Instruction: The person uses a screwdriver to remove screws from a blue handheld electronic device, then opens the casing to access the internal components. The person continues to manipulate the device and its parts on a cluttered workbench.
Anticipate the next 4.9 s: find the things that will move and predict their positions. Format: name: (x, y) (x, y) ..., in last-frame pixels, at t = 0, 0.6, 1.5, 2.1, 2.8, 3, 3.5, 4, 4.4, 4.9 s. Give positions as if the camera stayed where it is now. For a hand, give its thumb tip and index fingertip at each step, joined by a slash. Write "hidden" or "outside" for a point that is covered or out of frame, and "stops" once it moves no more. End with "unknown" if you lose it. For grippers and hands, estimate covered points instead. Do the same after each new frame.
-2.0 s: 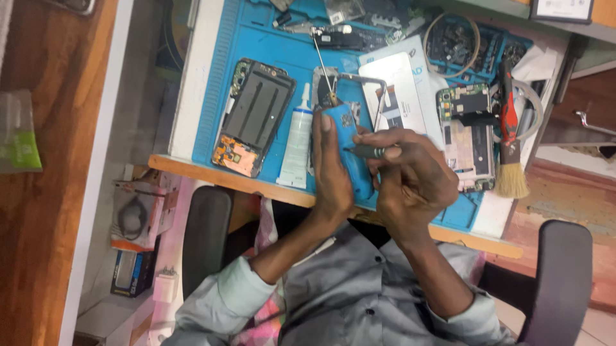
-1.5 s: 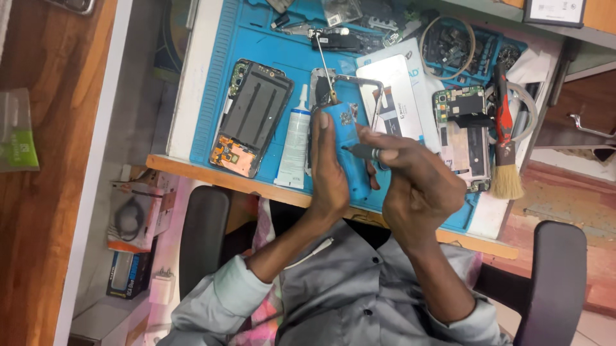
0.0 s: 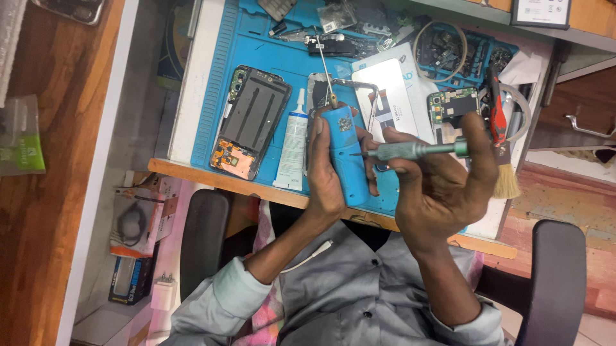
gray precision screwdriver: (412, 151) (392, 161) (378, 161) (410, 143) (420, 130) (424, 133) (413, 154) (385, 152) (380, 150) (380, 142)
left hand: (314, 120)/(354, 106) (316, 130)/(350, 112) (313, 120)/(355, 110) (315, 123)/(355, 112) (308, 123)/(361, 117) (309, 122)/(362, 117) (309, 126)/(353, 116) (313, 127)/(348, 110) (309, 120)/(357, 130) (310, 120)/(356, 141)
right hand: (397, 155)/(477, 115) (390, 164)/(431, 136) (386, 156)/(403, 135) (402, 148)/(467, 107) (423, 133)/(465, 91) (420, 138)/(471, 98) (412, 154)/(463, 128) (368, 155)/(397, 145) (395, 153)/(389, 147) (393, 152)/(387, 133)

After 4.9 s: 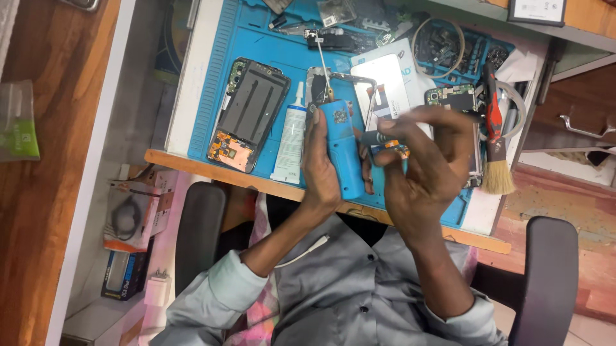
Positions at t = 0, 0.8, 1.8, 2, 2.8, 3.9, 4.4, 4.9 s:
blue handheld device with metal rod: (343, 148) (344, 151) (346, 153) (346, 154) (342, 150) (324, 141) (322, 137) (322, 134)
gray precision screwdriver: (381, 137) (386, 146) (394, 151) (396, 153) (423, 139) (357, 179) (352, 177) (366, 168)
left hand: (311, 116)/(356, 138) (313, 114)/(358, 124) (315, 119)/(357, 113) (314, 120)/(359, 116) (308, 116)/(359, 114) (287, 113)/(335, 130) (285, 110)/(326, 118) (286, 101)/(326, 112)
right hand: (394, 147)/(388, 128) (377, 155)/(399, 129) (407, 146)/(413, 129) (415, 156)/(417, 138) (423, 155)/(486, 96) (360, 179)/(362, 172) (376, 175)/(363, 166) (365, 170)/(388, 143)

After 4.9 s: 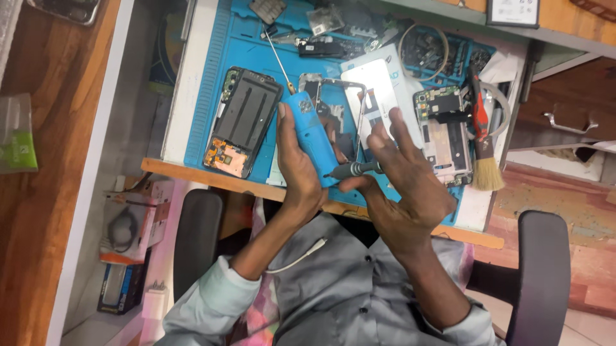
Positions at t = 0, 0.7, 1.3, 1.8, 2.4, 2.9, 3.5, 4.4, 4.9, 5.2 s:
gray precision screwdriver: (356, 169) (356, 170) (388, 159) (381, 155) (366, 170) (368, 159) (362, 180) (360, 171) (362, 166) (369, 161)
left hand: (277, 108)/(316, 118) (267, 106)/(312, 118) (272, 103)/(324, 126) (266, 105)/(315, 97) (272, 110)/(315, 105) (269, 111)/(310, 104) (266, 109)/(311, 99) (264, 115)/(311, 102) (263, 107)/(309, 99) (264, 107)/(308, 100)
right hand: (356, 172)/(375, 145) (377, 163)/(379, 143) (379, 162)/(436, 116) (377, 159)/(421, 116) (351, 179)/(380, 152) (371, 166)/(376, 144) (374, 172)/(368, 174) (352, 171)/(367, 161) (402, 166)/(383, 138) (408, 153)/(391, 130)

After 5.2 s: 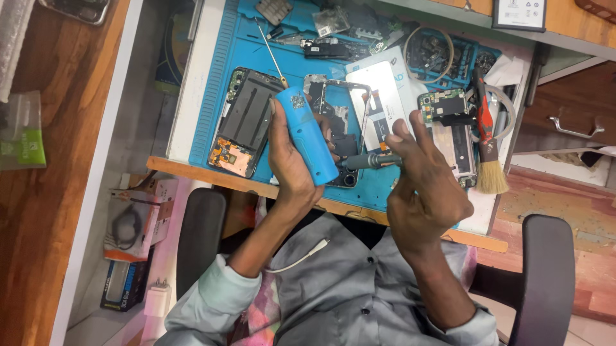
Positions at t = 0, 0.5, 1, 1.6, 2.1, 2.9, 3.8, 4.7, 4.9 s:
blue handheld device with metal rod: (308, 135) (312, 135) (315, 134) (317, 133) (319, 135) (325, 141) (346, 146) (368, 141) (370, 143)
gray precision screwdriver: (372, 161) (373, 153) (376, 151) (372, 158) (372, 161) (412, 147) hidden (395, 146) (397, 149)
left hand: (268, 106)/(312, 99) (276, 103)/(314, 100) (283, 101)/(315, 99) (288, 97)/(326, 96) (287, 97)/(327, 95) (296, 99)/(326, 102) (321, 113)/(345, 96) (374, 151)/(363, 89) (368, 162)/(360, 92)
right hand: (411, 153)/(395, 130) (385, 154)/(395, 124) (382, 154)/(398, 124) (401, 152)/(391, 126) (379, 158)/(390, 135) (388, 159)/(377, 133) (345, 176)/(360, 144) (373, 174)/(386, 154) (375, 176)/(386, 151)

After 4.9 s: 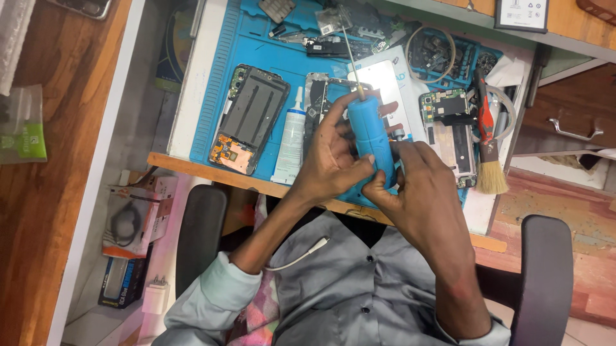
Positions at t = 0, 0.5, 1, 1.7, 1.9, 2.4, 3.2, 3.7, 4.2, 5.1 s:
blue handheld device with metal rod: (372, 142) (361, 144) (364, 145) (355, 147) (353, 148) (371, 141) (354, 127) (351, 118) (349, 118) (353, 150)
gray precision screwdriver: (399, 149) (393, 156) (396, 162) (387, 162) (383, 155) (399, 166) (397, 161) (389, 148) (389, 145) (411, 137)
left hand: (370, 161)/(363, 91) (366, 164)/(355, 93) (361, 142)/(359, 93) (362, 146)/(355, 97) (357, 148)/(351, 101) (387, 160)/(365, 99) (368, 160)/(350, 88) (366, 152)/(349, 83) (366, 151)/(353, 89) (325, 112)/(373, 125)
right hand: (377, 175)/(388, 151) (358, 182)/(377, 153) (369, 179)/(381, 150) (357, 185)/(371, 155) (348, 188)/(370, 150) (374, 172)/(388, 141) (377, 179)/(379, 145) (373, 170)/(376, 135) (368, 157)/(382, 134) (392, 144)/(466, 102)

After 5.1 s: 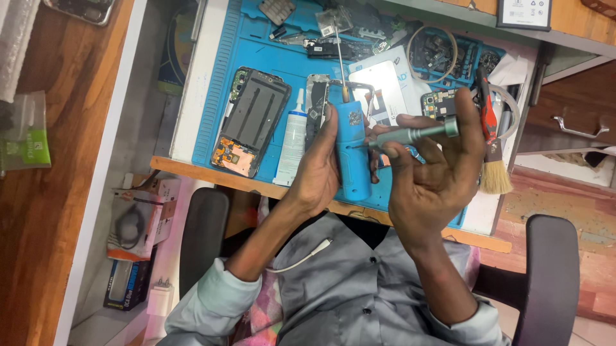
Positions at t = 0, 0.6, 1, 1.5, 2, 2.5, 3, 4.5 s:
blue handheld device with metal rod: (352, 150) (351, 149) (351, 150) (352, 150) (352, 150) (353, 154) (345, 154) (339, 147)
gray precision screwdriver: (409, 136) (375, 145) (366, 149) (378, 150) (385, 149) (421, 146) (416, 148) (384, 148)
left hand: (323, 112)/(372, 125) (325, 112)/(367, 110) (324, 111)/(368, 124) (325, 110)/(367, 109) (331, 111)/(359, 108) (330, 116)/(372, 123) (326, 110)/(367, 124) (320, 109)/(353, 120)
right hand: (391, 143)/(464, 100) (386, 144)/(387, 131) (395, 145)/(378, 140) (381, 154)/(394, 137) (416, 135)/(408, 118) (408, 152)/(483, 119) (405, 150)/(470, 120) (407, 141)/(408, 124)

